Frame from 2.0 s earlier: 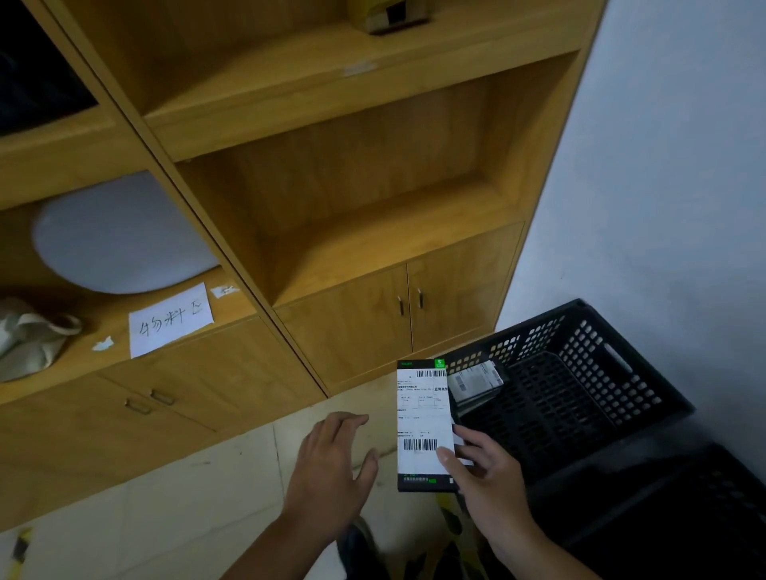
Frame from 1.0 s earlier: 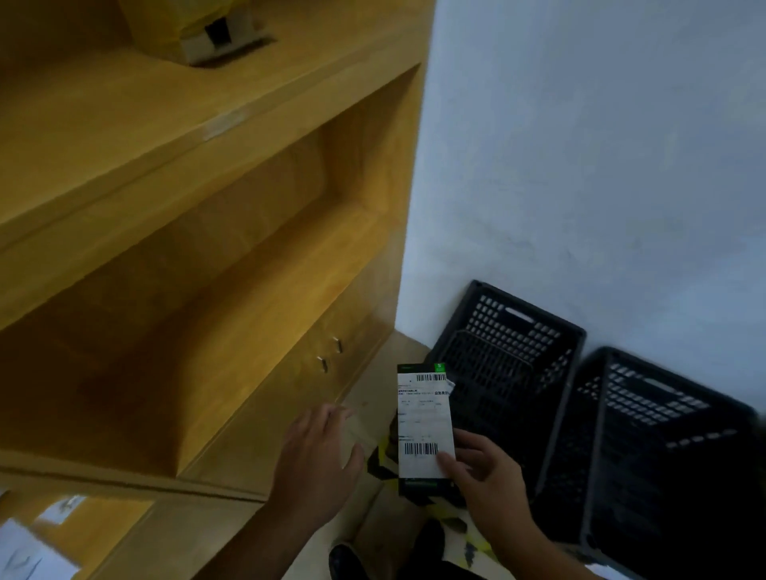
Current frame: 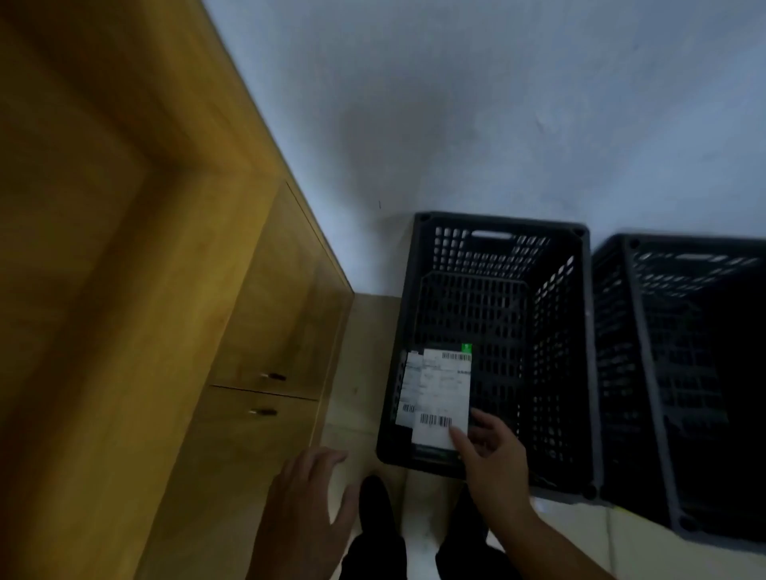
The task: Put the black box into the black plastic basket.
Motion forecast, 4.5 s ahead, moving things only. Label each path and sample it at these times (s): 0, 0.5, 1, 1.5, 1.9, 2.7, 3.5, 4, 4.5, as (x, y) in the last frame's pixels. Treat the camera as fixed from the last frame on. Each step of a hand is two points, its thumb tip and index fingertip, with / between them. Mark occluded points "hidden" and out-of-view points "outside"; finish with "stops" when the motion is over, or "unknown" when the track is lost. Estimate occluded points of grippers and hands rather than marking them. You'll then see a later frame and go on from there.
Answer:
slim black box with shipping label: (443, 401) (421, 387) stops
left hand: (356, 497)/(353, 466) (328, 467)/(329, 447) (324, 463)/(326, 443) (472, 420)/(471, 385) outside unknown
right hand: (452, 433)/(466, 414) (428, 424)/(435, 409) (436, 417)/(455, 397) (599, 457)/(621, 390) outside unknown

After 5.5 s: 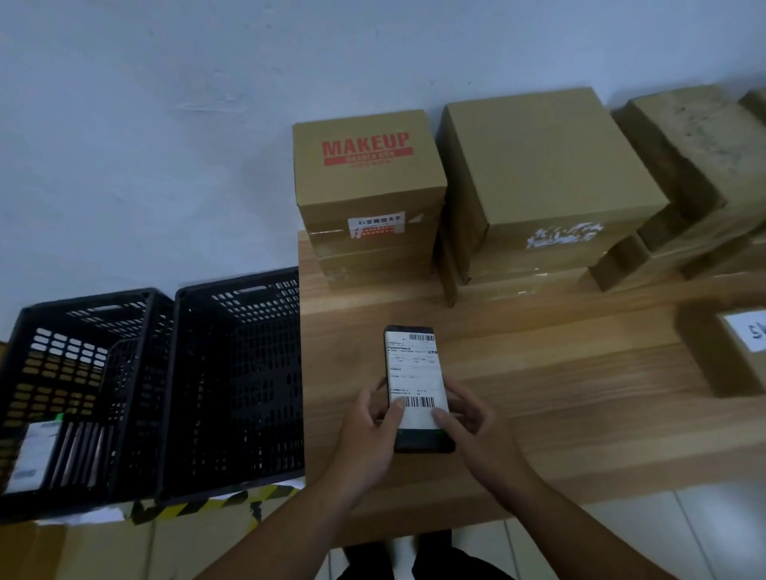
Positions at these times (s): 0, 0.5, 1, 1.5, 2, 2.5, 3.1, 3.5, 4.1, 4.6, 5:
slim black box with shipping label: (418, 387) (335, 406) (144, 557) outside outside outside outside outside outside (23, 457) (31, 448)
left hand: (403, 400)/(392, 379) (274, 451)/(255, 430) outside outside outside outside outside outside outside outside outside
right hand: (434, 415)/(437, 379) (355, 443)/(356, 396) outside/(137, 547) outside outside outside outside outside outside (9, 481)/(33, 462) outside/(24, 452)

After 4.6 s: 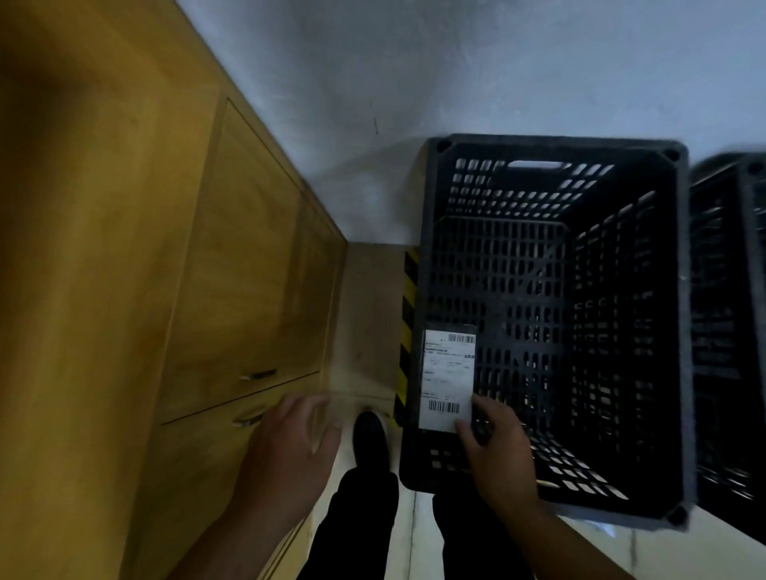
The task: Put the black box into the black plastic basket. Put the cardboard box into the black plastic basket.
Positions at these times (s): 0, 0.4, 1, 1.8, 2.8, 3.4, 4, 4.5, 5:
left hand: (337, 417)/(336, 396) (340, 424)/(337, 400) outside/(723, 489) unknown
right hand: (458, 420)/(468, 395) (469, 423)/(491, 389) outside unknown

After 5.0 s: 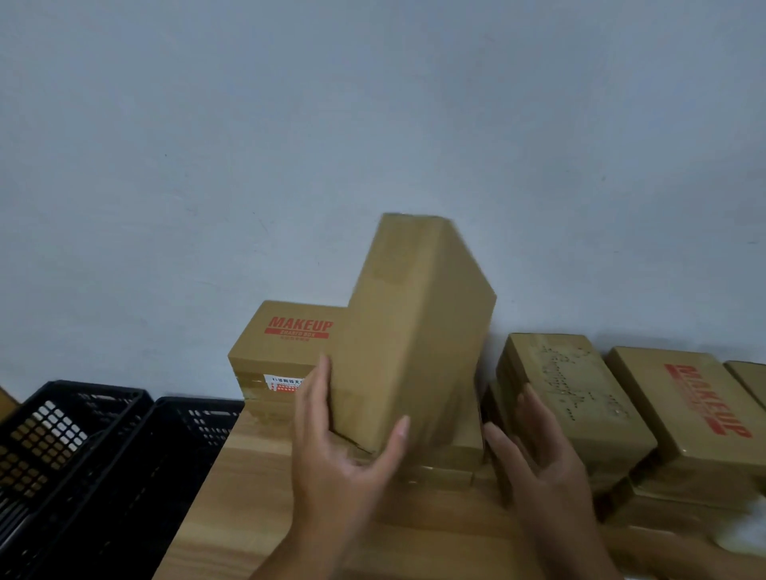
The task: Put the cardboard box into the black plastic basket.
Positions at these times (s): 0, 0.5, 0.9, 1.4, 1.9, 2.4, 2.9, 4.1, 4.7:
square cardboard box with torn sticker: (409, 331) (466, 369) (432, 428) (342, 488) outside outside outside outside outside
left hand: (412, 431)/(337, 355) (492, 525)/(507, 465) (333, 440)/(330, 413) (201, 544)/(189, 503) outside outside outside outside outside
right hand: (475, 429)/(515, 375) (496, 415)/(523, 387) (520, 470)/(510, 424) (414, 480)/(414, 444) outside outside outside outside outside

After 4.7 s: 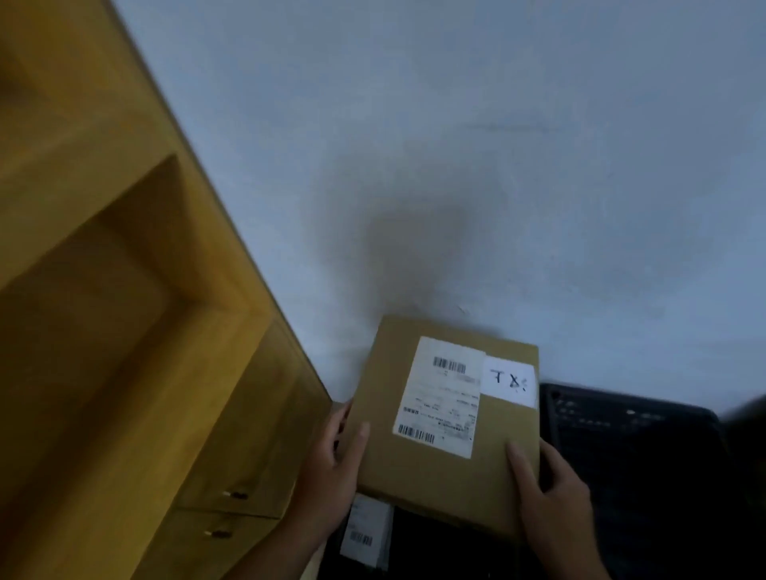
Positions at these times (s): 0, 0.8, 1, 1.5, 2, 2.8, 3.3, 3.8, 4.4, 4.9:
square cardboard box with torn sticker: (445, 422) (444, 423) (438, 434) (432, 436) (440, 438) stops
left hand: (366, 424)/(360, 402) (395, 431)/(384, 413) (396, 435)/(381, 422) (410, 437)/(388, 430) (417, 441)/(401, 421) outside/(501, 551) outside unknown
right hand: (507, 444)/(517, 431) (477, 450)/(496, 444) (463, 455)/(486, 447) (452, 454)/(478, 446) (448, 457)/(471, 437) outside unknown

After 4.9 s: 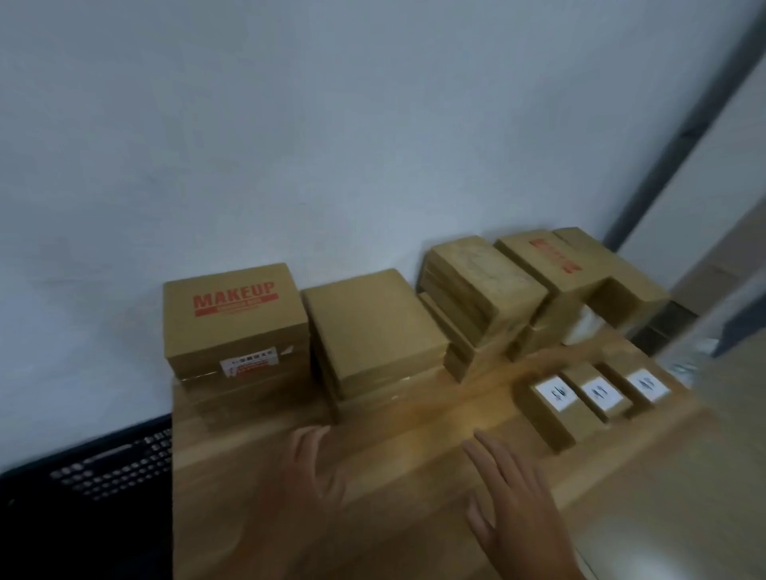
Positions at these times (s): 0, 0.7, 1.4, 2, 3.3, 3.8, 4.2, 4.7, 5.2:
square taped cardboard box with labels: (373, 328) (380, 322) (414, 308) (457, 312) outside outside hidden hidden hidden
left hand: (344, 458)/(329, 417) (363, 382)/(345, 367) (391, 346)/(355, 330) (401, 392)/(339, 323) outside unknown
right hand: (475, 516)/(470, 457) (417, 364)/(428, 308) (455, 363)/(481, 274) (529, 336)/(536, 276) (426, 476)/(399, 448) outside outside unknown

